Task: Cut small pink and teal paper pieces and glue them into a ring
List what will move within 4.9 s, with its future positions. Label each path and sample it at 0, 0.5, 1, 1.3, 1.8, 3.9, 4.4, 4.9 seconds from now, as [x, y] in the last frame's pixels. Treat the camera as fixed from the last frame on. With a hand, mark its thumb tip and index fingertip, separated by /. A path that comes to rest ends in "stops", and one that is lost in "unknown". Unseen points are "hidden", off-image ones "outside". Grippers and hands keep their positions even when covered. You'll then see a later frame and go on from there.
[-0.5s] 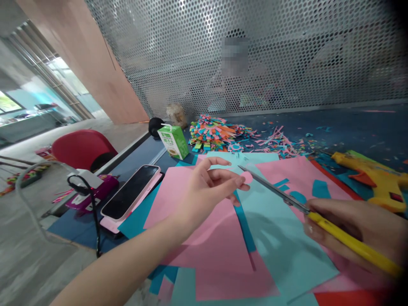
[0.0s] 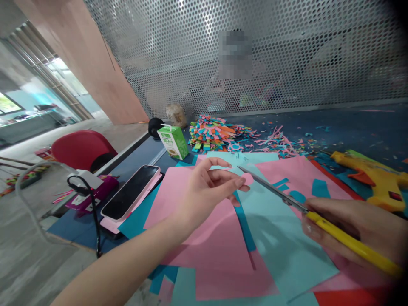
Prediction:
yellow-handled scissors: [307, 212] [308, 211] [306, 214] [306, 215] [307, 214] hidden hidden [393, 128]
small pink paper piece: [247, 178] [246, 177] [245, 182] [244, 181] [243, 178] [241, 181] [250, 195] [251, 197]
left hand: [248, 178]/[228, 169] [248, 174]/[229, 163] [253, 178]/[230, 168] [255, 178]/[229, 166] [249, 175]/[226, 163] [251, 181]/[233, 171] [252, 198]/[252, 191] [276, 183]/[286, 167]

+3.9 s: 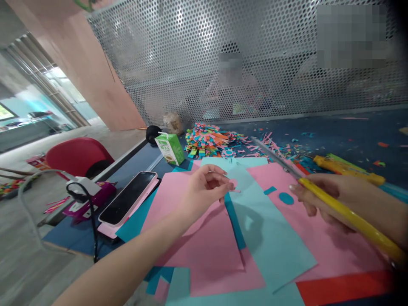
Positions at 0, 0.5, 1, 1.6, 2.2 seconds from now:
yellow-handled scissors: hidden hidden [356, 136] [364, 130] [345, 136]
small pink paper piece: [233, 184] [242, 197] [243, 200] [244, 203] [244, 203]
left hand: [240, 184]/[224, 175] [243, 200]/[242, 193] [265, 185]/[273, 171] [281, 159]/[299, 148] [268, 191]/[265, 186]

